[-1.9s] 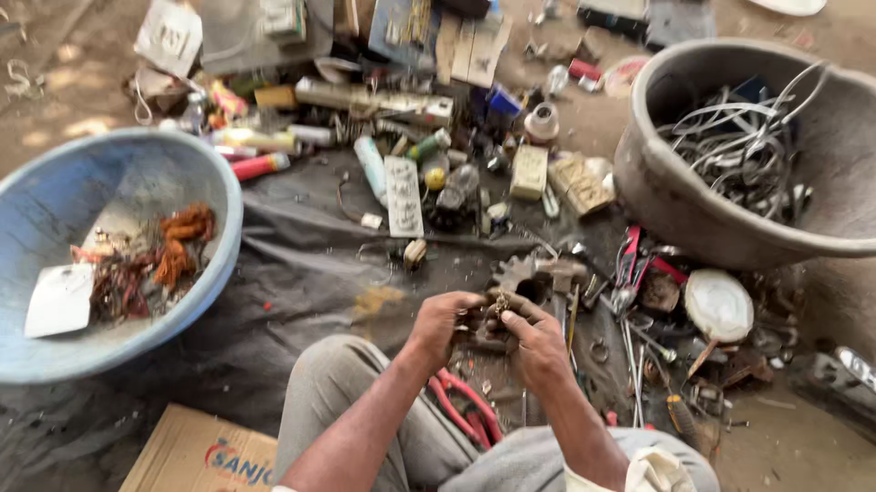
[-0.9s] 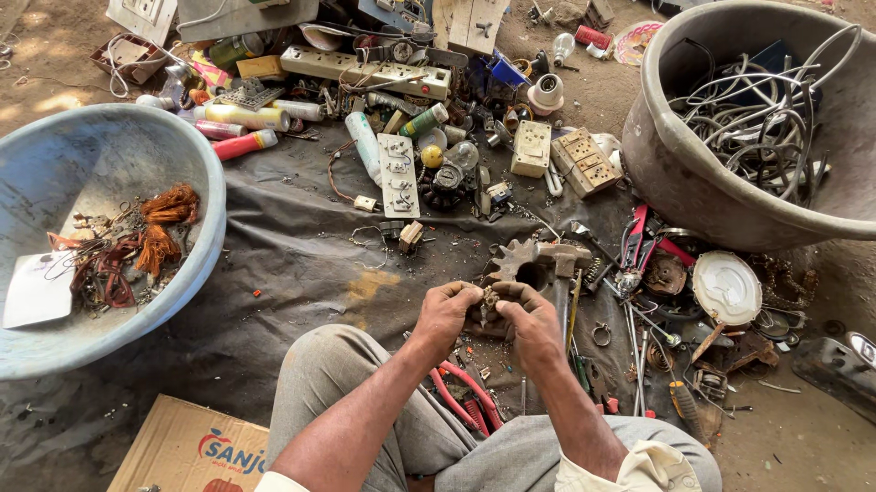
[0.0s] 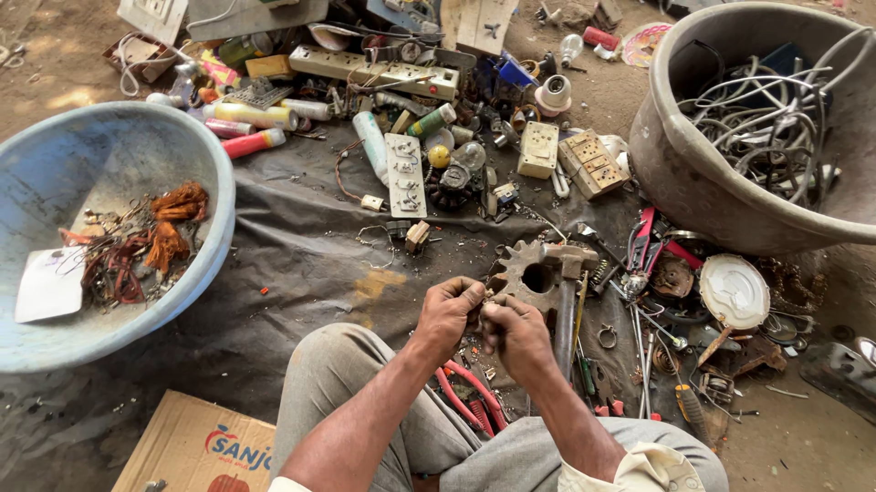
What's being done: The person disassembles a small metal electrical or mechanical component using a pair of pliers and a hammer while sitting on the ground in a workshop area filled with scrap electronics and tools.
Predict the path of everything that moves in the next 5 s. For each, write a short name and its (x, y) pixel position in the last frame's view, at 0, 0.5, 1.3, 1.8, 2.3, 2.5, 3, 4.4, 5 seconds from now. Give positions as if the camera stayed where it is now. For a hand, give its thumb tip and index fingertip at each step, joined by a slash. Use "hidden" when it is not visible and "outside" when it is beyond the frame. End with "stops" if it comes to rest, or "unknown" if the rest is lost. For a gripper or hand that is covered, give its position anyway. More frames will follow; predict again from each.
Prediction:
small metal component with wire: (487, 299) (498, 321) (492, 300) (489, 294) (490, 300) (491, 299) (501, 351) (492, 299) (494, 296)
left hand: (480, 285)/(485, 296) (444, 257)/(444, 268) (486, 289)/(491, 289) (482, 285)/(488, 286) (486, 295)/(489, 297) (485, 291)/(489, 298) (412, 248)/(419, 255) (485, 293)/(488, 293) (487, 300)/(487, 300)
right hand: (490, 309)/(485, 314) (503, 316)/(496, 312) (494, 303)/(487, 301) (493, 302)/(486, 296) (489, 306)/(483, 308) (492, 305)/(481, 313) (504, 328)/(504, 337) (499, 300)/(495, 289) (502, 298)/(499, 287)

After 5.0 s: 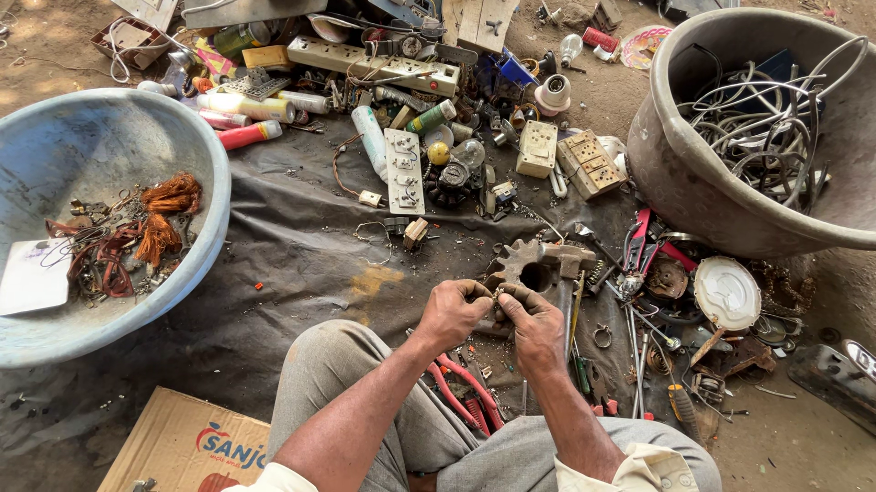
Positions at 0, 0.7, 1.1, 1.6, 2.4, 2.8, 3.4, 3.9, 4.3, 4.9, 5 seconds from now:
small metal component with wire: (495, 295) (494, 296) (493, 296) (497, 297) (495, 293) (495, 289) (492, 293) (483, 302) (466, 300) (467, 295) (467, 293)
left hand: (488, 299)/(488, 299) (488, 292)/(490, 296) (485, 288)/(489, 289) (489, 294)/(494, 291) (483, 293)/(489, 290) (487, 293)/(492, 288) (488, 292)/(491, 297) (483, 287)/(484, 294) (474, 285)/(471, 292) (466, 268)/(478, 284) (459, 262)/(479, 277)
right hand: (503, 297)/(500, 286) (496, 302)/(500, 285) (498, 299)/(499, 285) (516, 297)/(511, 282) (512, 294)/(519, 275) (518, 290)/(519, 276) (507, 294)/(512, 276) (499, 298)/(507, 278) (516, 302)/(519, 282) (504, 305)/(500, 300) (506, 307)/(502, 300)

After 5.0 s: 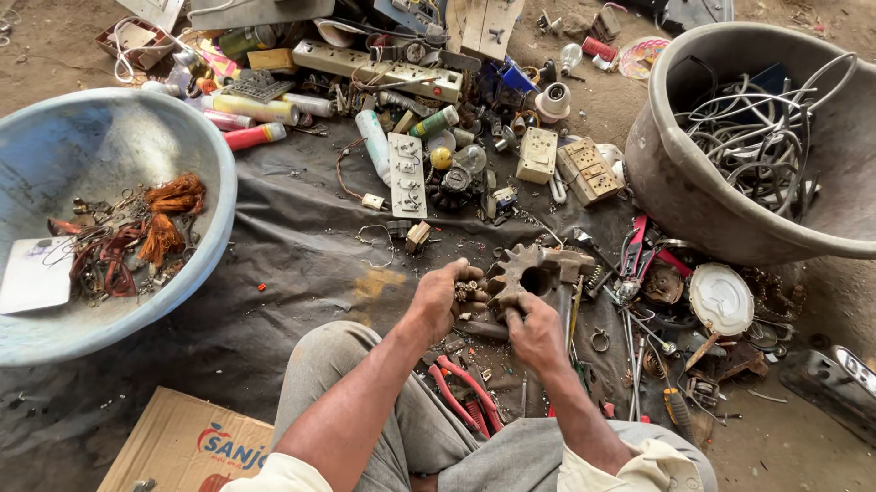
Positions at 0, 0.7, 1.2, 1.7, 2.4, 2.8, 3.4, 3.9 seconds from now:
small metal component with wire: (467, 291) (494, 290) (495, 295) (492, 288) (431, 267) (444, 270) stops
red-handled pliers: (454, 383) (454, 383) (454, 383) (454, 383) (459, 366) (465, 318) (474, 322) (472, 322)
left hand: (459, 260)/(479, 275) (488, 286)/(492, 287) (488, 294)/(492, 287) (491, 287)/(488, 279) (440, 246)/(441, 244) (447, 248)/(450, 244) (451, 252)/(456, 251) (450, 253)/(452, 254)
right hand: (506, 305)/(502, 297) (501, 291)/(500, 284) (502, 291)/(496, 278) (498, 292)/(496, 278) (462, 383)/(471, 379) (472, 353)/(471, 341) (465, 355)/(459, 342) (457, 347)/(458, 340)

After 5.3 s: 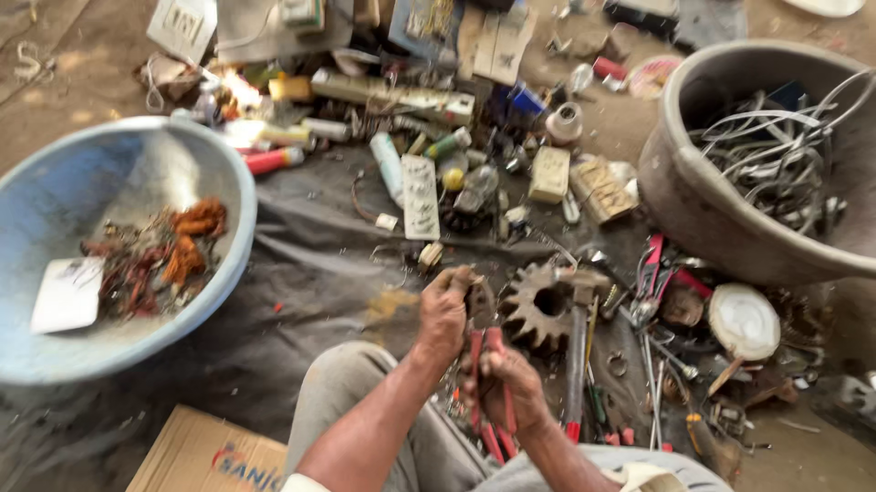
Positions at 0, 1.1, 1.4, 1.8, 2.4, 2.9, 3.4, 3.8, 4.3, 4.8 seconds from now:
small metal component with wire: (468, 290) (482, 303) (488, 305) (462, 304) (469, 311) (479, 299) (492, 297) (502, 309) (501, 306) (486, 303)
red-handled pliers: (485, 344) (463, 386) stops
left hand: (456, 270)/(466, 282) (484, 282)/(479, 295) (479, 277)/(488, 306) (464, 272)/(480, 282) (471, 299)/(490, 277) (479, 288)/(490, 283) (480, 285)/(490, 286) (497, 304)/(503, 298) (488, 284)/(497, 302) (482, 280)/(500, 300)
right hand: (486, 360)/(471, 352) (492, 326)/(501, 305) (499, 314)/(497, 301) (638, 246)/(624, 246) (500, 318)/(497, 308) (647, 254)/(632, 254) (495, 315)/(494, 309) (508, 315)/(503, 312) (506, 306)/(497, 306) (488, 309)/(477, 321)

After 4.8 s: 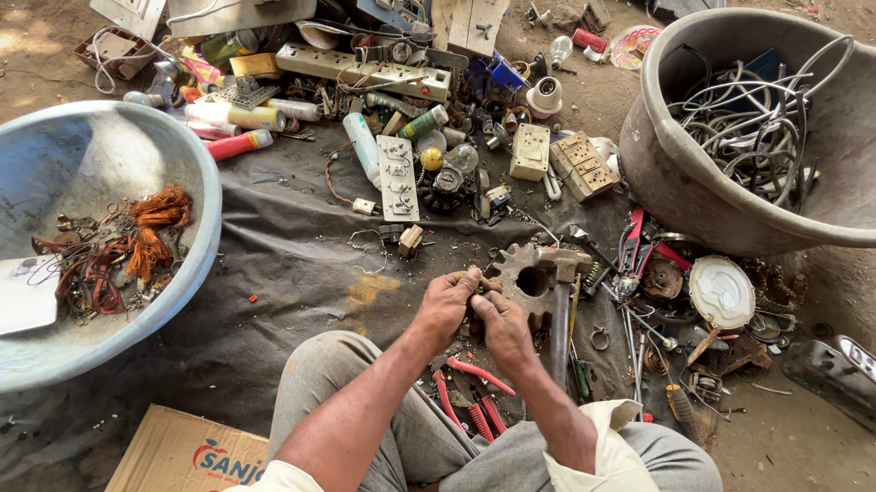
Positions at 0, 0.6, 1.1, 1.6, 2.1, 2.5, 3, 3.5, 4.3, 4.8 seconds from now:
small metal component with wire: (478, 290) (476, 286) (465, 300) (455, 285) (489, 293) (497, 291) (500, 291) (497, 294) (488, 287) (487, 288)
left hand: (473, 267)/(491, 286) (471, 269)/(490, 287) (455, 272)/(473, 291) (447, 260)/(461, 273) (478, 282)/(484, 277) (488, 278)/(494, 282) (492, 284)/(499, 286) (493, 291)/(494, 295) (481, 282)/(485, 281) (487, 280)/(486, 286)
right hand: (479, 296)/(468, 308) (479, 292)/(465, 291) (467, 307)/(455, 317) (490, 317)/(481, 312) (501, 307)/(487, 304) (499, 304)/(490, 298) (495, 300)/(496, 290) (494, 305)/(496, 301) (500, 297)/(495, 282) (495, 294)/(491, 280)

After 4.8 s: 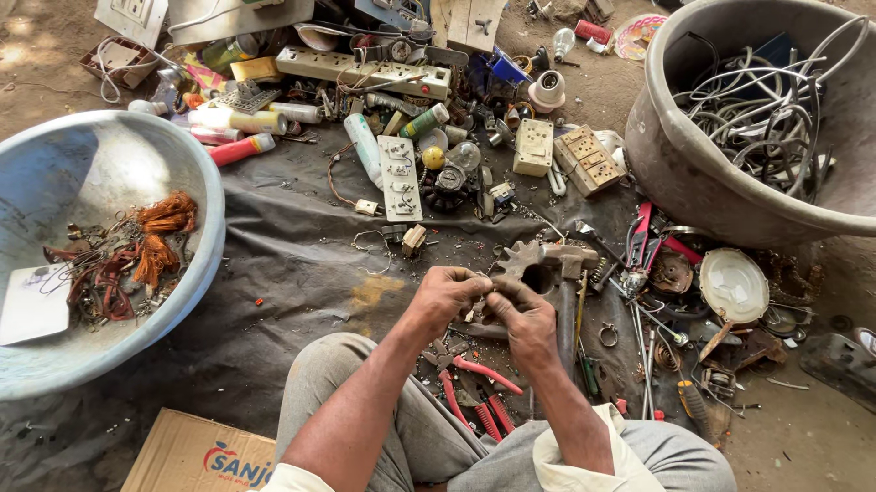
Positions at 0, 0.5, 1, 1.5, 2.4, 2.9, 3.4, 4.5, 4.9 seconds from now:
small metal component with wire: (487, 288) (479, 285) (449, 267) (453, 261) (456, 267) (455, 264) (449, 260) (465, 271) (493, 282)
red-handled pliers: (460, 370) (460, 370) (460, 358) (470, 310) (477, 312) (479, 307) (472, 309) (476, 352) (476, 352)
left hand: (487, 280)/(487, 287) (479, 274)/(480, 280) (457, 255)/(456, 259) (452, 243)/(455, 243) (458, 249)/(460, 250) (458, 245)/(460, 248) (450, 245)/(455, 255) (468, 255)/(471, 263) (487, 278)/(490, 288)
right hand: (496, 294)/(492, 280) (491, 309)/(491, 297) (472, 369)/(483, 371) (471, 347)/(472, 345) (460, 333)/(460, 331) (460, 323)/(466, 333) (453, 323)/(457, 339) (478, 308)/(486, 294) (499, 289)/(497, 284)

